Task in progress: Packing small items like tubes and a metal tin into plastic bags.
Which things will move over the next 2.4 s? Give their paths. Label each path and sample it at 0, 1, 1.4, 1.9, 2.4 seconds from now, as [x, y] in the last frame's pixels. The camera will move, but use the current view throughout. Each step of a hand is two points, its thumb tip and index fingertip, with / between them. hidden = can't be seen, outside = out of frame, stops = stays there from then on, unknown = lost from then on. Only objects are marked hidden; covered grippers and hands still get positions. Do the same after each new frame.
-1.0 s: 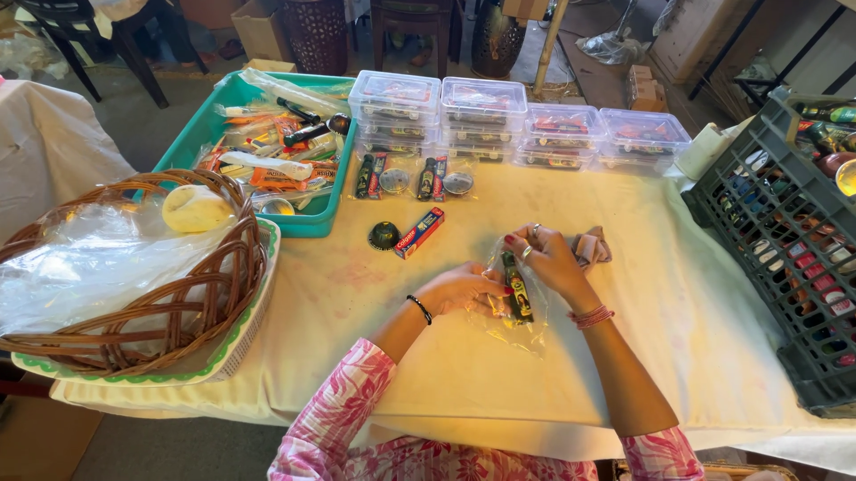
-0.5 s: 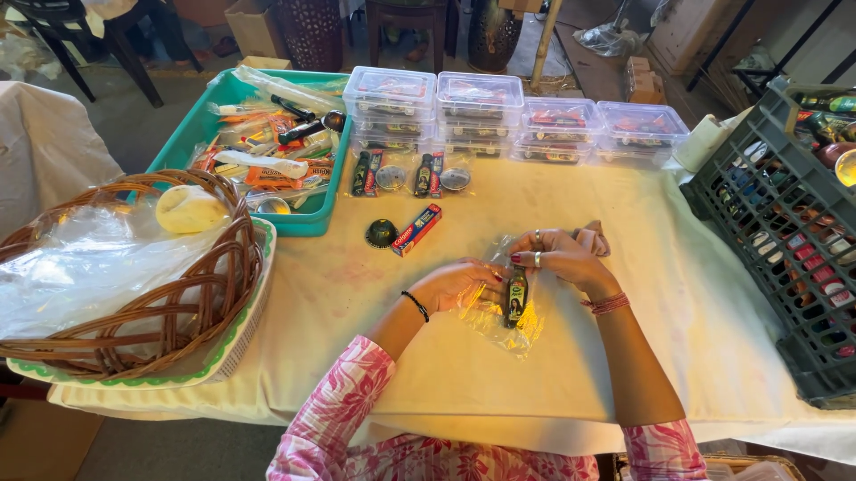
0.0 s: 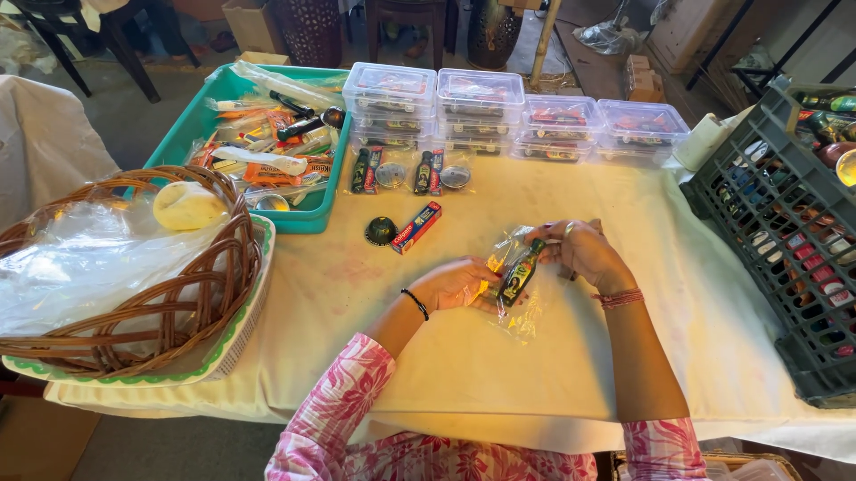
small dark green bottle: [519, 275] [508, 266] [490, 272] [488, 269] [496, 253]
left hand: [498, 276]/[516, 280] [503, 277]/[509, 279] [503, 280]/[510, 282] [502, 280]/[507, 277] [495, 281]/[498, 280]
right hand: [549, 227]/[537, 234] [541, 244]/[530, 233] [527, 258]/[516, 244] [529, 246]/[516, 242] [528, 232]/[529, 230]

